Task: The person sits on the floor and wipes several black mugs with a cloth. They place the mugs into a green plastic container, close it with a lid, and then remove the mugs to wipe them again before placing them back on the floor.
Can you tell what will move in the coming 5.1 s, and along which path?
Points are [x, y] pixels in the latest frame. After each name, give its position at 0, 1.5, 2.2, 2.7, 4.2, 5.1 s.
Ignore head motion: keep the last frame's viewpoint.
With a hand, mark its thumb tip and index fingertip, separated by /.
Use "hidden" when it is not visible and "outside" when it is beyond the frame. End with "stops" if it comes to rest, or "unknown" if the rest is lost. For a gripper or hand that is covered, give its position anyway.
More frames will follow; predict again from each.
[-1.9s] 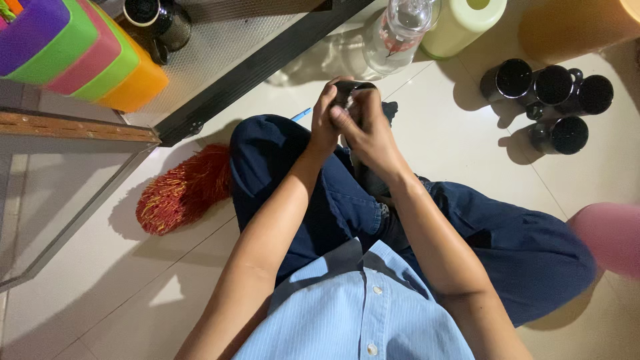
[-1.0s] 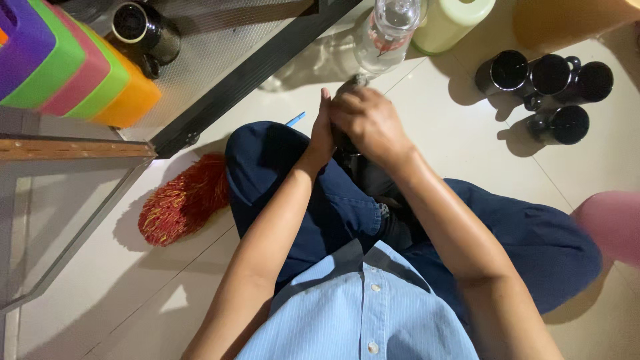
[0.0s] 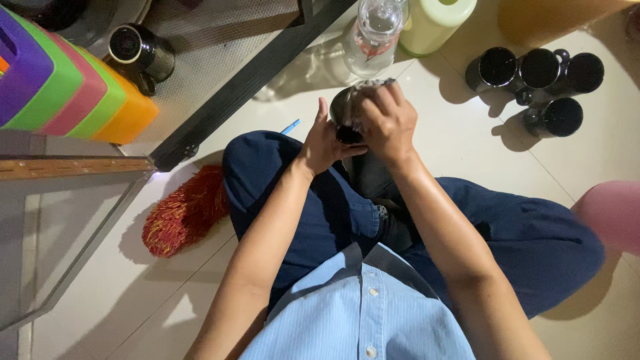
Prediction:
black patterned mug: [348, 112] [352, 108] [344, 111] [344, 107] [384, 150] [392, 156]
gray checkered cloth: [368, 92] [383, 122] [395, 110] [389, 123] [400, 143] [432, 130]
left hand: [318, 103]/[357, 110] [319, 102]/[350, 103] [348, 123]/[340, 98] [338, 112]/[348, 97] [409, 186]/[382, 117] [401, 187]/[379, 119]
right hand: [360, 113]/[360, 99] [372, 115]/[370, 106] [371, 116]/[382, 115] [361, 130]/[362, 114] [385, 161]/[382, 130] [433, 116]/[415, 104]

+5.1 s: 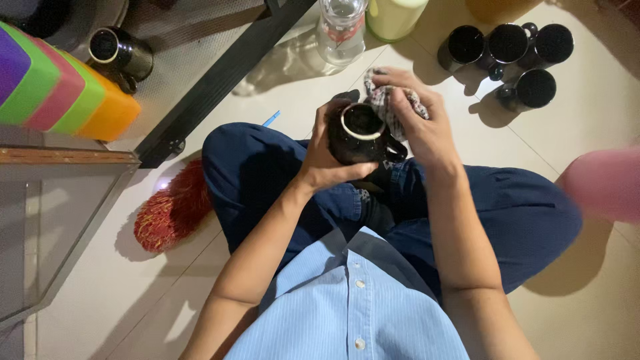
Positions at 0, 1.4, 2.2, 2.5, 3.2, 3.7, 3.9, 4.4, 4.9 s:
black patterned mug: [360, 135] [359, 119] [374, 126] [374, 126] [361, 120] [366, 122] [373, 111] [359, 107] [360, 105]
gray checkered cloth: [392, 103] [387, 111] [407, 121] [409, 130] [396, 122] [436, 115] [367, 119] [375, 150] [373, 146]
left hand: [373, 165]/[344, 100] [339, 111]/[366, 104] [348, 162]/[356, 77] [341, 145]/[358, 75] [332, 107]/[362, 102] [341, 101]/[368, 102] [346, 99]/[368, 101] [358, 113]/[346, 95] [345, 102]/[360, 98]
right hand: [390, 89]/[373, 80] [386, 130]/[383, 93] [395, 121]/[399, 105] [383, 128]/[388, 105] [383, 120]/[389, 107] [448, 121]/[446, 97] [364, 139]/[369, 121] [361, 136]/[358, 138] [366, 157]/[356, 127]

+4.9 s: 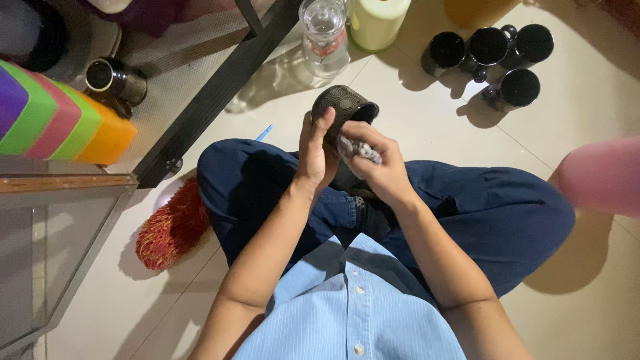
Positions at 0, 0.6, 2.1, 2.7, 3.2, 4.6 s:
black patterned mug: [343, 112] [341, 114] [317, 172] [196, 76] [146, 51] [141, 57]
gray checkered cloth: [358, 150] hidden [359, 163] [227, 102] [160, 50] [167, 35]
left hand: [328, 110]/[343, 105] [322, 115]/[334, 113] [272, 202]/[281, 110] [156, 124]/[128, 108] [103, 97]/[45, 85] [167, 94]/[99, 64]
right hand: [352, 162]/[340, 133] [340, 145]/[340, 137] [345, 176]/[339, 168] [205, 105]/[209, 97] [151, 65]/[149, 53] [157, 40]/[147, 26]

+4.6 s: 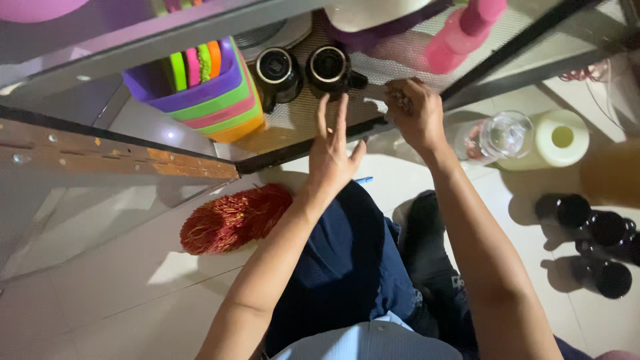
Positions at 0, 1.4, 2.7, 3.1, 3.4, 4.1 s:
black patterned mug: [603, 277] [604, 281] [480, 244] [474, 239] [485, 248] [496, 247]
gray checkered cloth: [400, 100] hidden [565, 282] [514, 277] [563, 273] hidden
left hand: [363, 142]/[341, 95] [557, 315]/[567, 278] [491, 245]/[489, 230] [485, 226]/[496, 232] [500, 241]/[509, 237] [487, 231]/[514, 243]
right hand: [387, 98]/[390, 85] [581, 287]/[595, 284] [561, 278]/[580, 263] [499, 288]/[502, 279] [573, 302]/[562, 261] [559, 259]/[547, 280]

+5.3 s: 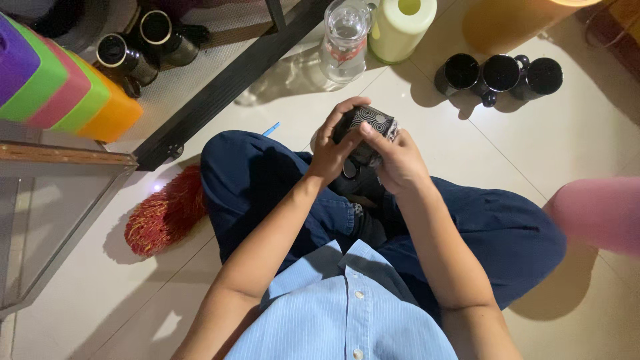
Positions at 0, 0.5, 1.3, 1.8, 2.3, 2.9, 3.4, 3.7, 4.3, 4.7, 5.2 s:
black patterned mug: [364, 133] [352, 117] [341, 121] [360, 140] [349, 122] [364, 148] [367, 148] [367, 137] [355, 126] [352, 122] [353, 130]
gray checkered cloth: [388, 135] [370, 131] [413, 121] [392, 126] [372, 112] [372, 118] [376, 113] [391, 100] [401, 113] [383, 91] [369, 93]
left hand: [366, 126]/[364, 102] [340, 113]/[356, 95] [310, 99]/[336, 90] [354, 116]/[372, 116] [334, 116]/[359, 107] [368, 167]/[372, 119] [376, 170]/[343, 86] [372, 149]/[342, 85] [330, 105]/[367, 111] [330, 106]/[364, 109] [341, 125]/[350, 101]
right hand: [368, 127]/[357, 123] [351, 154]/[349, 131] [403, 121]/[406, 108] [381, 133]/[390, 130] [364, 156]/[375, 115] [384, 111]/[387, 129] [398, 99]/[394, 122] [412, 102]/[394, 114] [406, 98]/[403, 103] [389, 138]/[384, 115] [375, 140]/[379, 127]

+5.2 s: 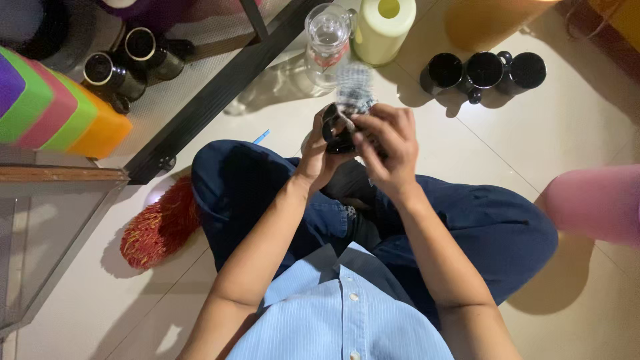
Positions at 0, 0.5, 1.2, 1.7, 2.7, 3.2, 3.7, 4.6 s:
black patterned mug: [342, 130] [346, 132] [366, 144] [354, 138] [347, 118] [343, 122] [362, 136] [380, 132]
gray checkered cloth: [353, 92] [358, 98] [381, 102] [411, 133] [356, 141] [352, 140] [443, 148] [443, 148]
left hand: [330, 125]/[338, 103] [368, 164]/[317, 88] [385, 174]/[344, 94] [330, 120]/[362, 132] [324, 112]/[346, 117] [318, 108]/[338, 109] [341, 115]/[363, 126] [350, 119]/[358, 129]
right hand: [362, 138]/[366, 125] [369, 136]/[371, 128] [378, 129]/[390, 125] [410, 126]/[415, 124] [351, 133]/[351, 145] [363, 131]/[363, 144] [376, 135]/[377, 106] [392, 133]/[390, 123]

